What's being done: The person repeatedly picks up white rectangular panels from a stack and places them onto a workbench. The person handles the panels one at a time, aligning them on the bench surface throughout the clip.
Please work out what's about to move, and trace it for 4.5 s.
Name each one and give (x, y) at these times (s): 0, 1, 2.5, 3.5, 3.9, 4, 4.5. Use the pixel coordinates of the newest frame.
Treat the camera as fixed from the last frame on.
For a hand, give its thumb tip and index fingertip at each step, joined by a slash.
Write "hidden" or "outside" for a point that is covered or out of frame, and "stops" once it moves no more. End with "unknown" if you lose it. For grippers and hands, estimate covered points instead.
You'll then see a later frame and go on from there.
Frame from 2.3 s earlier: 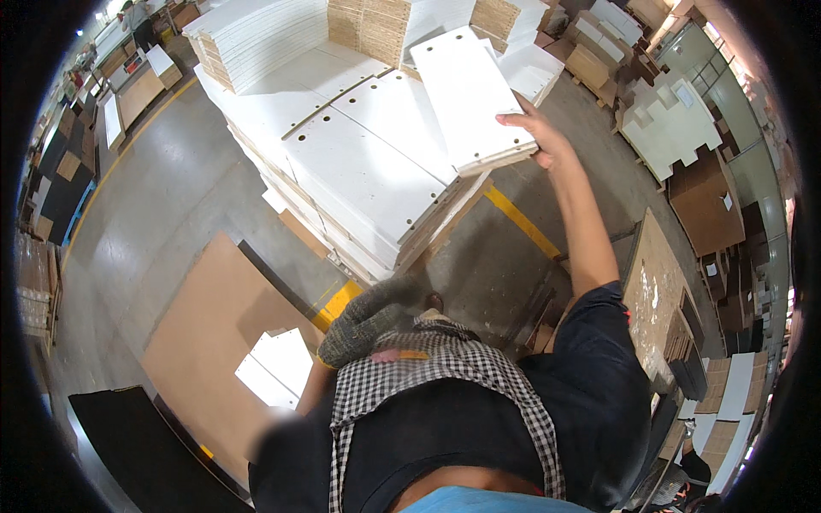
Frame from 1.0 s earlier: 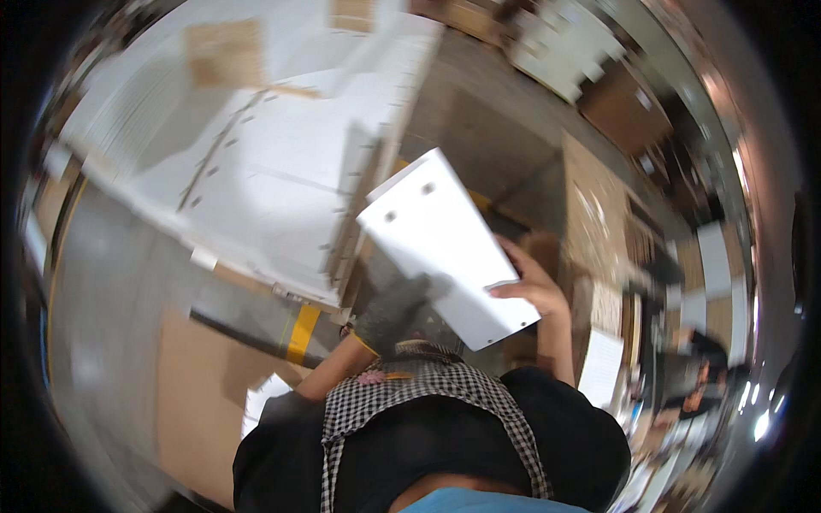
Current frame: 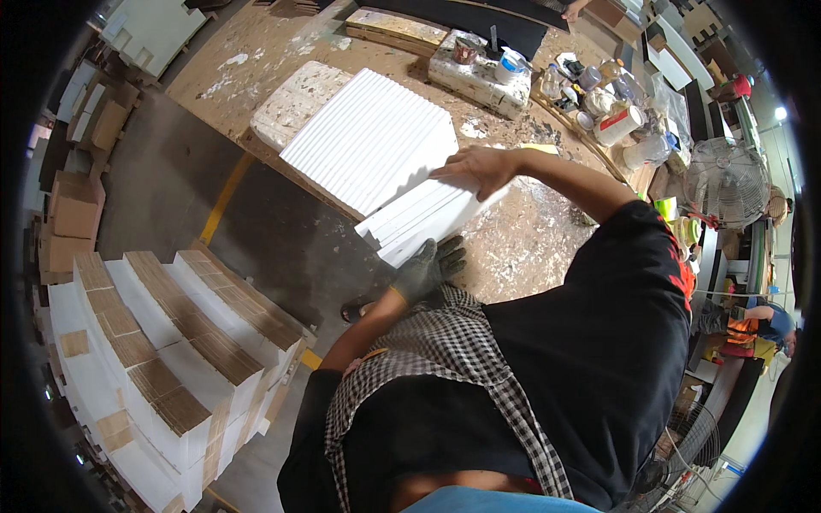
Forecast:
small bunch of white panels: (423, 215) (443, 190) hidden hidden hidden hidden hidden
small bunch of white panels: hidden hidden (112, 381) (109, 342) (106, 341) (109, 335) (174, 325)
left hand: (432, 240)/(456, 243) (432, 243)/(421, 241) (241, 428)/(236, 423) (228, 446)/(225, 442) (227, 447)/(221, 439) (219, 445)/(212, 433) (225, 341)/(224, 330)
right hand: (481, 203)/(427, 176) (479, 126)/(466, 131) (127, 384)/(117, 381) (107, 325)/(114, 316) (108, 323)/(114, 318) (114, 314)/(119, 310) (216, 331)/(217, 302)

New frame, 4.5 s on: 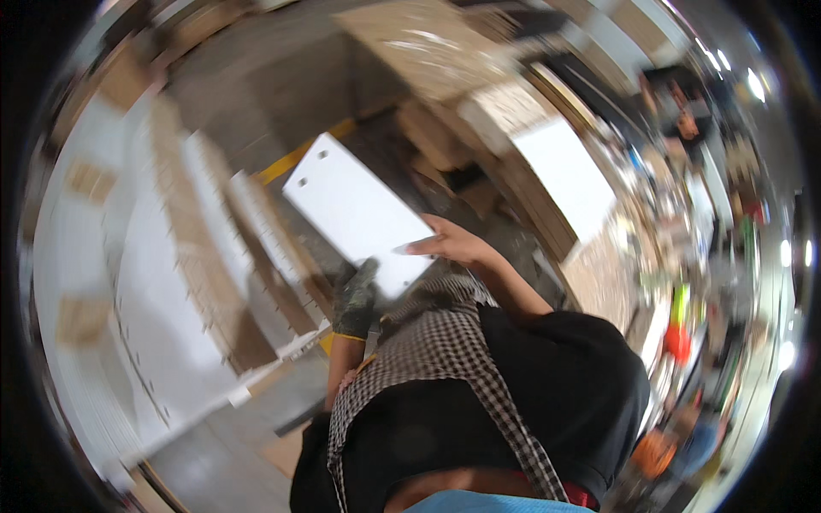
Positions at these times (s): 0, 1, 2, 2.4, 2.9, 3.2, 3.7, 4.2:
small bunch of white panels: (359, 215) (601, 250) (602, 232) (602, 232) hidden hidden hidden hidden
left hand: (374, 271)/(374, 259) (560, 290)/(533, 260) (506, 291)/(496, 272) (410, 303)/(397, 290) (325, 269)/(316, 264) (281, 243)/(276, 234) (134, 145)/(135, 163) (106, 179)/(85, 167)
right hand: (407, 250)/(401, 224) (601, 242)/(592, 230) (630, 205)/(623, 202) (507, 179)/(499, 185) (325, 232)/(314, 234) (240, 167)/(230, 170) (129, 84)/(129, 94) (88, 104)/(92, 116)

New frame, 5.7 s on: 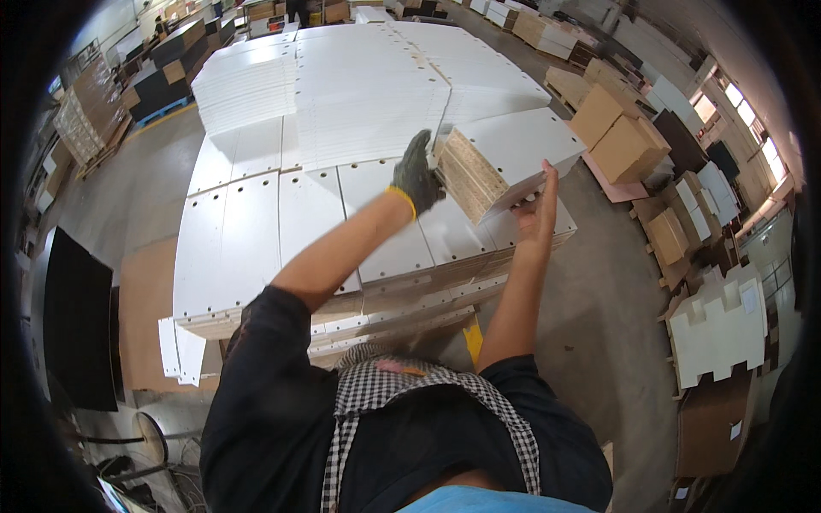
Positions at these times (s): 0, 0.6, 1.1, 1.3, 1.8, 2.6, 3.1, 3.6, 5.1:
thick bunch of white panels: (511, 159) (515, 233) (500, 315) (495, 359) (366, 480) outside outside outside outside
left hand: (423, 132)/(440, 147) (508, 185)/(526, 216) (499, 309)/(473, 288) (473, 358)/(462, 329) (359, 457)/(369, 458) outside outside outside outside
right hand: (547, 167)/(546, 169) (563, 260)/(543, 235) (538, 325)/(518, 300) (508, 374)/(496, 347) outside/(396, 498) outside unknown

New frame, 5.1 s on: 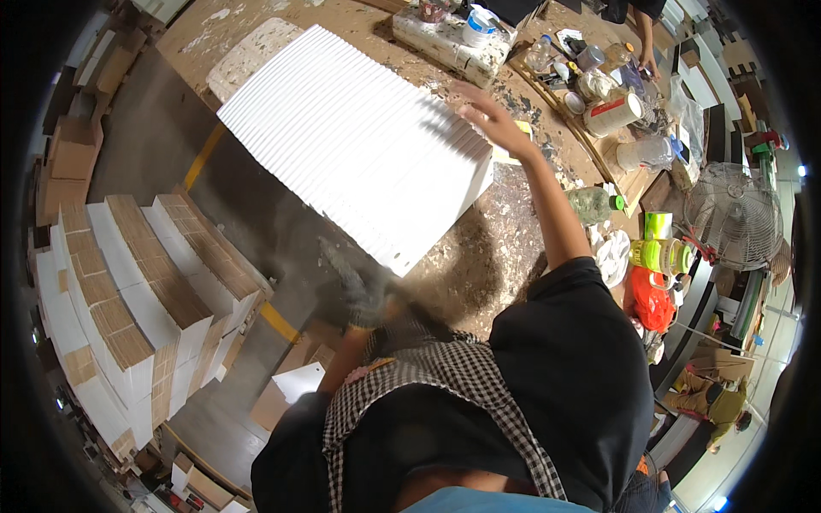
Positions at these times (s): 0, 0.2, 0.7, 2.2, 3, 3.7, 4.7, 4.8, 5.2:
thick bunch of white panels: (427, 199) (424, 197) (429, 206) (429, 208) (427, 207) (425, 208) (416, 216) stops
row of white panels: (331, 126) (331, 126) (331, 126) (331, 126) (331, 126) (331, 126) (346, 134) (344, 135) (351, 127)
left hand: (379, 263)/(346, 246) (366, 239)/(380, 228) (356, 238)/(364, 225) (357, 244)/(364, 229) (354, 239)/(368, 219) (351, 217)/(357, 208) (312, 175)/(302, 180) (299, 169)/(291, 173) (302, 154)/(296, 157)
right hand: (455, 129)/(440, 104) (470, 107)/(459, 119) (478, 141)/(466, 131) (487, 150)/(474, 135) (474, 120)/(467, 125) (443, 102)/(440, 110) (374, 59)/(393, 67) (365, 51)/(383, 55) (368, 48)/(389, 49)

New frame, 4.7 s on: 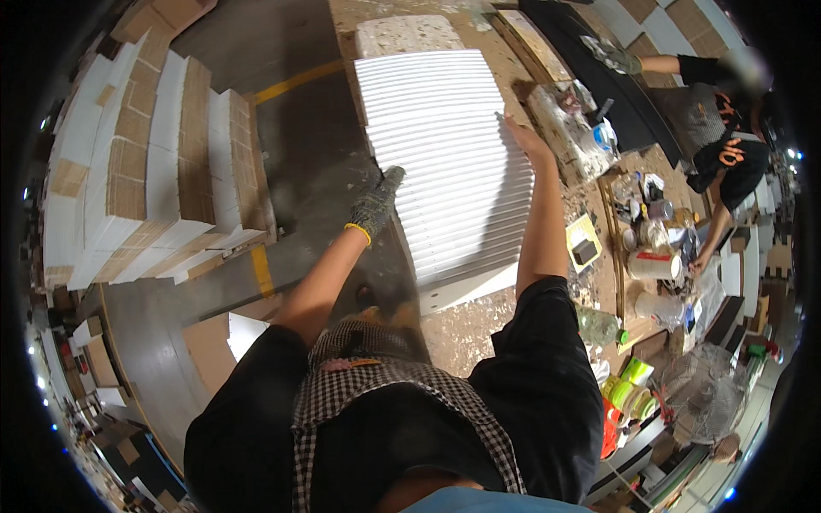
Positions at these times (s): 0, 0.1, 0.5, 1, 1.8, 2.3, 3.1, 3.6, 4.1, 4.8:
row of white panels: (445, 156) (444, 156) (451, 153) (448, 141) (424, 127) (439, 127) (436, 124) (433, 121) (441, 135) (443, 144)
left hand: (402, 172)/(385, 169) (396, 160)/(380, 157) (402, 149)/(390, 146) (390, 123)/(368, 114) (377, 81)/(375, 74) (386, 118)/(383, 108) (377, 155)/(378, 140) (382, 149)/(382, 135) (385, 176)/(384, 153) (403, 170)/(390, 163)
right hand: (505, 112)/(511, 126) (504, 100)/(509, 111) (503, 98)/(515, 109) (488, 77)/(505, 90) (444, 41)/(471, 46) (483, 68)/(487, 76) (496, 82)/(496, 94) (488, 73)/(483, 88) (501, 119)/(508, 129) (521, 153)/(528, 158)

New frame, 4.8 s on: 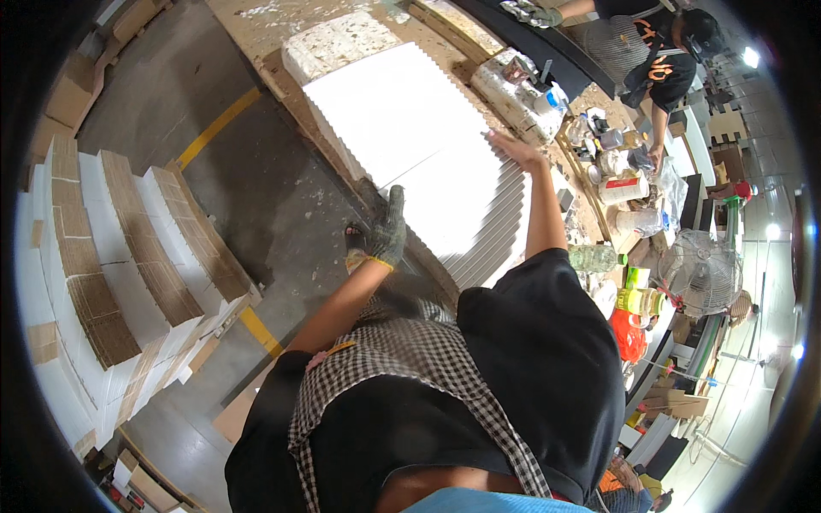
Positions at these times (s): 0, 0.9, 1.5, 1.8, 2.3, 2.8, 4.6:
thick bunch of white panels: (477, 237) (477, 237) (481, 238) (491, 249) (498, 259) (498, 291) hidden
left hand: (394, 192)/(370, 186) (379, 214)/(379, 187) (413, 226)/(386, 212) (433, 276)/(420, 262) (464, 279)/(407, 256) (305, 337)/(298, 337) (39, 234)/(34, 232)
right hand: (487, 136)/(487, 135) (504, 150)/(504, 153) (507, 150)/(505, 147) (531, 194)/(519, 187) (525, 193)/(520, 182) (507, 238)/(499, 258) (53, 153)/(53, 152)

